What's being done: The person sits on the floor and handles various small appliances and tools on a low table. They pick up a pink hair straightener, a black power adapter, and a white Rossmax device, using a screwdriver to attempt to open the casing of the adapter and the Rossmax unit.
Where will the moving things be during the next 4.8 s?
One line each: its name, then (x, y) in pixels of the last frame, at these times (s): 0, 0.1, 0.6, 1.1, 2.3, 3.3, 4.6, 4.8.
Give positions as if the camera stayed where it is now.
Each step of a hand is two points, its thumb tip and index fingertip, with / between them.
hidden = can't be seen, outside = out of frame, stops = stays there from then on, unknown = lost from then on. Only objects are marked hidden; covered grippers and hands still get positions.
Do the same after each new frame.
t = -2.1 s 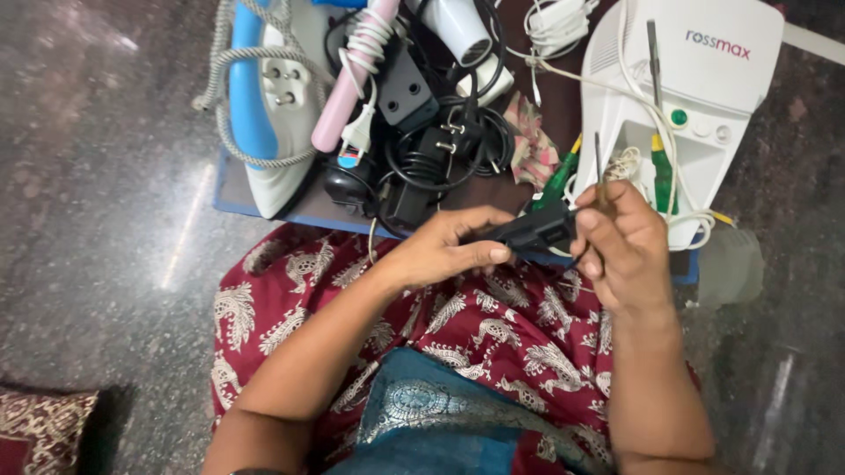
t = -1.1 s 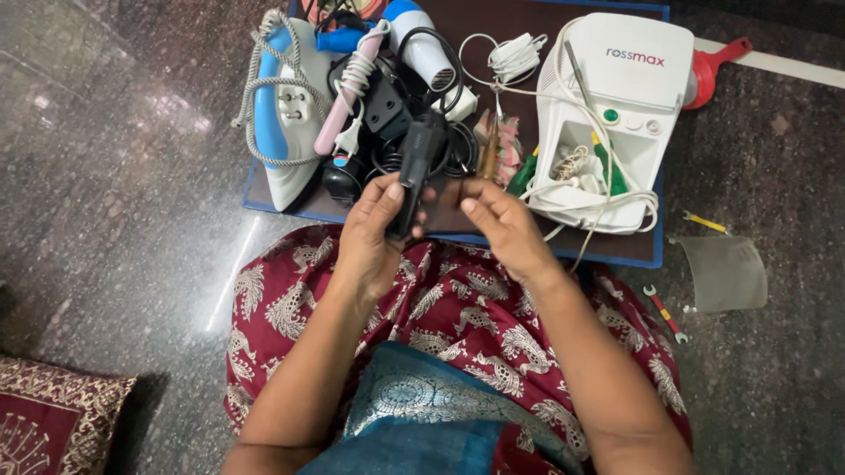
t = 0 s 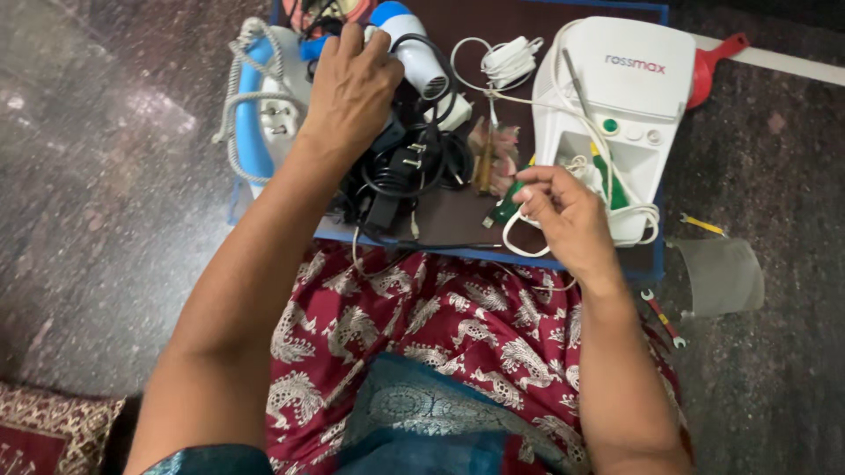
small coiled black cable bundle: (454, 161) (454, 161) (454, 161) hidden (495, 152) (540, 139) hidden hidden
black three-pin power cord: (400, 165) (400, 165) (400, 165) (400, 165) (400, 165) (400, 165) (400, 165) (428, 155)
left hand: (386, 80)/(386, 78) (401, 86)/(399, 86) (419, 112)/(435, 99) (453, 173)/(482, 143) (466, 150)/(492, 169) (513, 241)/(513, 187) (415, 160)/(417, 135) (412, 151)/(409, 128)
right hand: (526, 192)/(521, 179) (544, 180)/(540, 167) (560, 181)/(555, 159) (564, 173)/(563, 153) (527, 188)/(539, 149) (602, 167)/(614, 141) (450, 185)/(458, 153) (447, 178)/(453, 163)

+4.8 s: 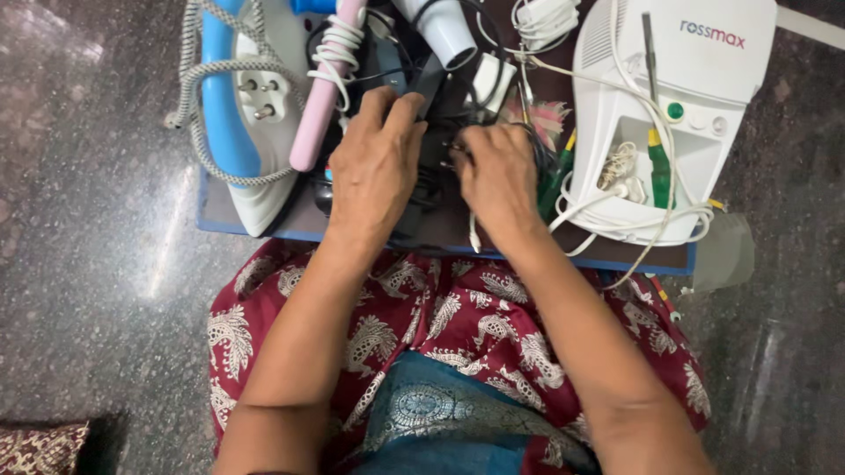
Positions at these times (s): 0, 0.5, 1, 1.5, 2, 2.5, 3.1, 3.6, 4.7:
black three-pin power cord: (446, 139) (574, 90) (631, 81) (647, 166) (606, 198) (560, 94) (545, 94) (585, 94) (600, 225)
left hand: (420, 128)/(418, 97) (408, 122)/(410, 100) (420, 127)/(418, 96) (522, 254)/(550, 233) (541, 262)/(561, 250) (418, 125)/(426, 101) (396, 133)/(399, 113) (453, 160)/(458, 135) (409, 263)/(421, 197)
right hand: (453, 155)/(461, 137) (652, 124)/(665, 124) (769, 156)/(773, 144) (808, 208)/(815, 198) (757, 189)/(764, 180) (730, 179)/(733, 172) (672, 174)/(678, 144) (582, 180)/(607, 132) (539, 212)/(539, 173)

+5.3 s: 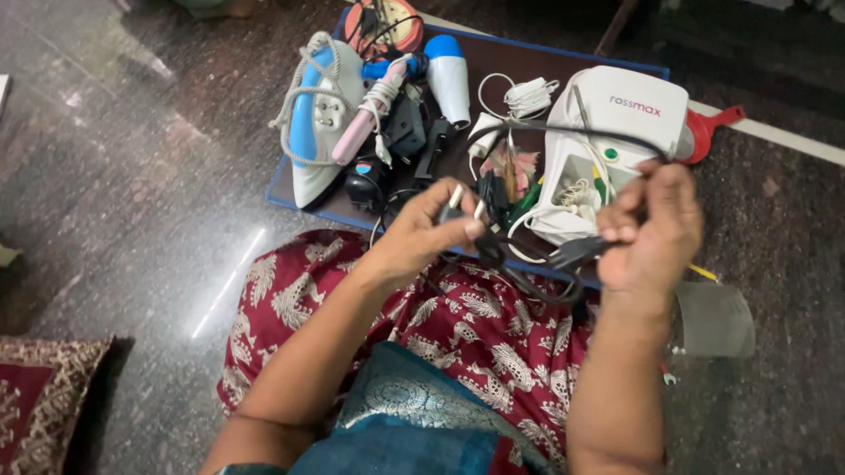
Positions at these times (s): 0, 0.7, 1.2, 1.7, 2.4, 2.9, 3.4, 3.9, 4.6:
black three-pin power cord: (548, 231) (479, 173) (513, 196) (541, 213) (556, 228) (546, 228) (519, 137) (451, 141) (557, 157)
left hand: (472, 218)/(463, 208) (211, 144)/(252, 141) (324, 145)/(361, 134) (418, 181)/(424, 167) (479, 259)/(480, 216) (494, 210)/(496, 203) (470, 125)/(478, 132) (390, 116)/(408, 128) (451, 152)/(464, 140)

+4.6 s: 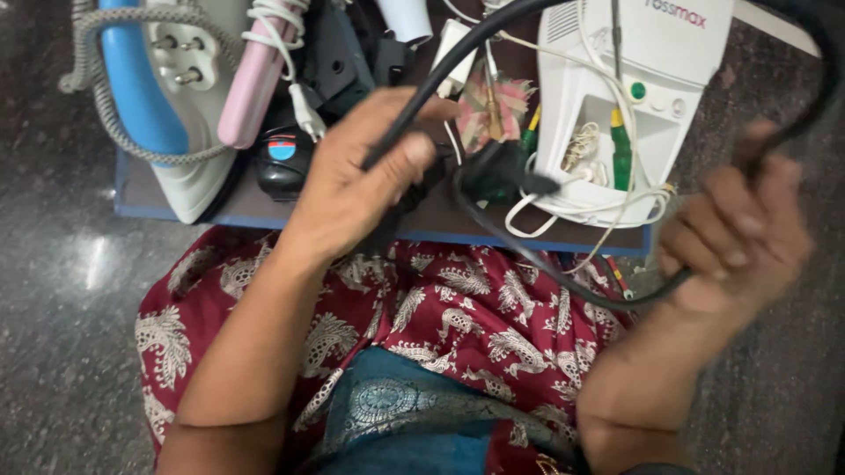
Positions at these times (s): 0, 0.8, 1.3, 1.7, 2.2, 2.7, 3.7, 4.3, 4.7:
black three-pin power cord: (594, 145) (480, 113) (466, 121) (637, 192) (559, 242) (487, 208) (413, 63) (394, 45) (394, 45)
green and yellow screwdriver: (529, 139) (529, 139) (529, 139) (529, 139) (529, 139) (529, 139) (529, 139) (521, 146) (582, 167)
left hand: (431, 155)/(442, 117) (426, 147)/(440, 157) (388, 131)/(425, 136) (437, 281)/(465, 196) (506, 308)/(498, 131) (496, 215)/(494, 184) (431, 125)/(431, 13) (438, 178)/(446, 115) (473, 188)/(483, 128)
right hand: (778, 167)/(750, 159) (563, 230)/(549, 144) (470, 234)/(475, 210) (670, 229)/(667, 206) (612, 247)/(585, 226) (540, 200)/(523, 149) (483, 192)/(485, 143) (508, 181)/(518, 163) (635, 149)/(635, 150)

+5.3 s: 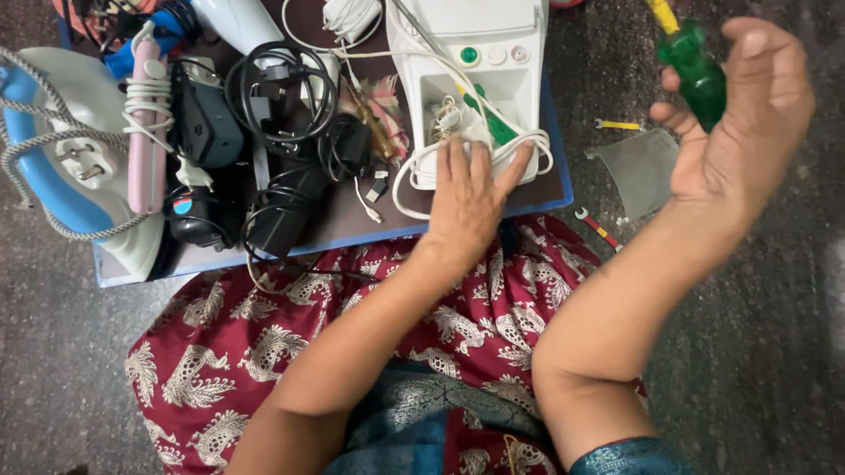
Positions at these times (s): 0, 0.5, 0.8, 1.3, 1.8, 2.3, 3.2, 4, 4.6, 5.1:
green and yellow screwdriver: (687, 55) (700, 41) (697, 37) (668, 51) (587, 81) (520, 124) (544, 96) (543, 90) (474, 135) (446, 165)
white Rossmax nebulizer: (471, 63) (474, 55) (469, 66) (491, 155) (479, 59) (461, 53) (397, 118) (359, 139) (353, 136) (362, 137)
long green-handled metal tool: (463, 91) (463, 91) (463, 91) (466, 165) hidden hidden hidden hidden hidden hidden
left hand: (491, 192)/(527, 139) (482, 169)/(519, 128) (469, 198)/(501, 147) (503, 297)/(525, 223) (516, 86)/outside (510, 94)/outside (311, 259)/(280, 161) (261, 219)/(235, 146) (254, 207)/(243, 143) (269, 216)/(246, 143)
right hand: (759, 59)/(734, 50) (751, 34)/(711, 34) (722, 30)/(703, 20) (669, 41)/(673, 31) (581, 79)/(582, 60) (517, 103)/(510, 87) (549, 59)/(539, 51) (519, 104)/(551, 39) (468, 163)/(479, 111) (448, 189)/(450, 142)

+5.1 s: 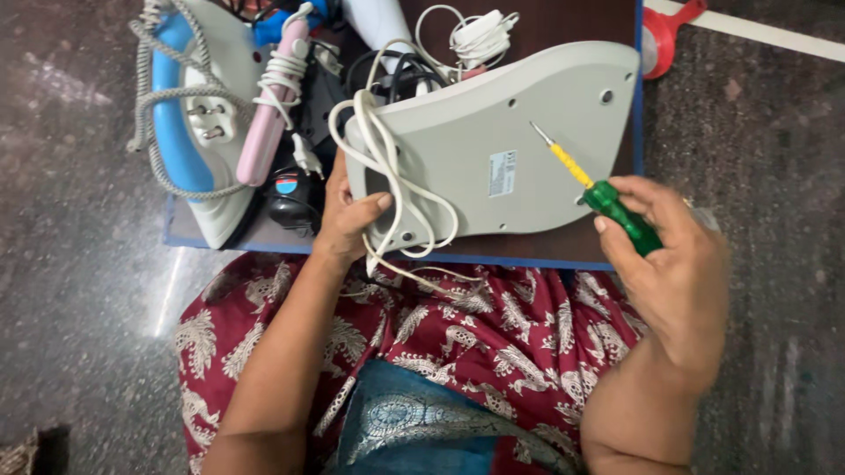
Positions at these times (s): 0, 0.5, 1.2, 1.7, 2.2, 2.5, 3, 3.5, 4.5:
green and yellow screwdriver: (601, 198) (554, 260) (542, 277) (546, 264) (541, 279) (553, 266) (546, 266) (540, 259) (569, 266)
white Rossmax nebulizer: (488, 152) (485, 143) (477, 154) (472, 158) (475, 163) (469, 167) (465, 168) (475, 163) (494, 147)
right hand: (596, 219)/(614, 179) (555, 287)/(559, 250) (547, 292)/(553, 262) (549, 285)/(564, 253) (549, 305)/(573, 285) (578, 304)/(603, 299) (588, 308)/(608, 287) (573, 285)/(600, 265) (564, 280)/(608, 265)

